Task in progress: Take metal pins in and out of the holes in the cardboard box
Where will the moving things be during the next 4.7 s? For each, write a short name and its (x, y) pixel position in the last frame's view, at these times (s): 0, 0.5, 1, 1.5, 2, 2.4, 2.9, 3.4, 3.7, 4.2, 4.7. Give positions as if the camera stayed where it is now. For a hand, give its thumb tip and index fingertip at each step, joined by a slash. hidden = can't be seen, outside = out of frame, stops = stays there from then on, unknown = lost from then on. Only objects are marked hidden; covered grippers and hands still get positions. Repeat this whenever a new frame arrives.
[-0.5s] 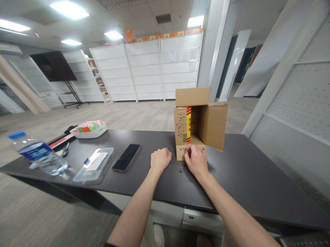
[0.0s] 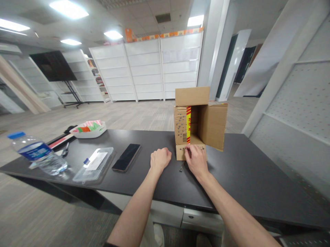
metal pin: (185, 149) (182, 150) (180, 155) (180, 161) hidden hidden hidden hidden hidden hidden hidden
right hand: (187, 150)/(185, 149) (185, 153)/(181, 151) (184, 157)/(179, 156) (184, 163)/(182, 165) (183, 167)/(182, 169) (182, 168)/(182, 169) (182, 169)/(181, 169) (183, 170)/(181, 168) (182, 170)/(182, 169) (182, 170)/(181, 169) (180, 170)/(175, 165)

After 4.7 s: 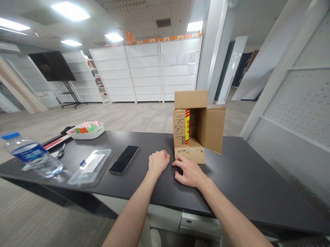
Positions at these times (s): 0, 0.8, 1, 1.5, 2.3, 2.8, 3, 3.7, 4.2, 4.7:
right hand: (178, 172)/(174, 168) (177, 173)/(178, 171) (177, 172)/(178, 171) (176, 170)/(178, 169) (184, 156)/(182, 149) (185, 156)/(184, 150) (186, 155)/(185, 151) (187, 155)/(186, 152) (188, 153)/(187, 152) (188, 151)/(187, 151)

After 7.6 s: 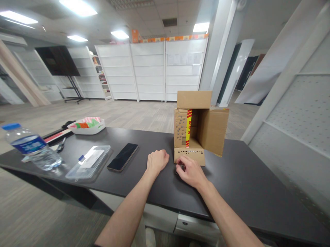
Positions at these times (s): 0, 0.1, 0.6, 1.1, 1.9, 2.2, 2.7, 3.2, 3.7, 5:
right hand: (180, 166)/(178, 166) (178, 167)/(175, 165) (177, 168)/(175, 169) (177, 168)/(177, 170) (185, 159)/(182, 151) (186, 158)/(183, 150) (187, 158)/(184, 151) (188, 157)/(187, 150) (189, 157)/(187, 153) (190, 151)/(189, 151)

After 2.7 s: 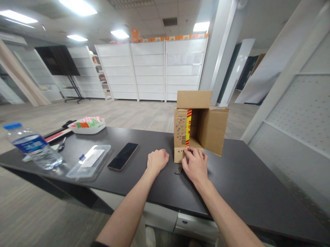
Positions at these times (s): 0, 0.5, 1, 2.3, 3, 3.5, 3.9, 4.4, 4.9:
metal pin: hidden hidden hidden hidden (186, 150) (185, 150) (184, 152) (182, 157) (181, 164)
right hand: (187, 157)/(184, 151) (188, 156)/(187, 149) (189, 157)/(187, 152) (190, 151)/(189, 151) (188, 152)/(186, 150) (187, 153)/(184, 151) (187, 153)/(184, 150) (186, 159)/(182, 159) (181, 162)/(178, 162)

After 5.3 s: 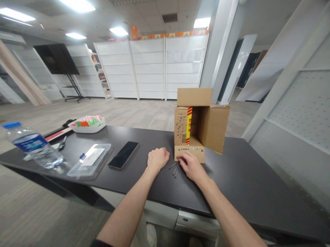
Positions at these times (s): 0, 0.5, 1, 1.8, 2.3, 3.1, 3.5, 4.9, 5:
right hand: (181, 159)/(177, 160) (188, 155)/(183, 155) (185, 159)/(181, 160) (179, 166)/(175, 164) (169, 175)/(171, 170) (176, 165)/(177, 168) (189, 154)/(189, 148) (190, 150)/(191, 150) (190, 151)/(191, 151)

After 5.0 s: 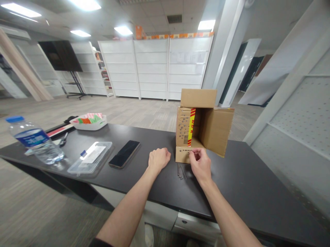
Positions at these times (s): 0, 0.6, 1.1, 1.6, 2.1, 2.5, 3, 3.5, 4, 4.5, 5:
metal pin: (191, 151) (193, 151) (192, 150) (186, 166) (183, 172) hidden hidden hidden hidden hidden hidden
right hand: (191, 152)/(192, 152) (192, 151)/(194, 151) (193, 152)/(194, 152) (189, 166)/(189, 167) (188, 175)/(188, 177) (188, 179)/(186, 177) (186, 180)/(184, 176) (184, 179)/(183, 176) (182, 176)/(183, 175) (186, 178)/(183, 175) (185, 178)/(183, 175)

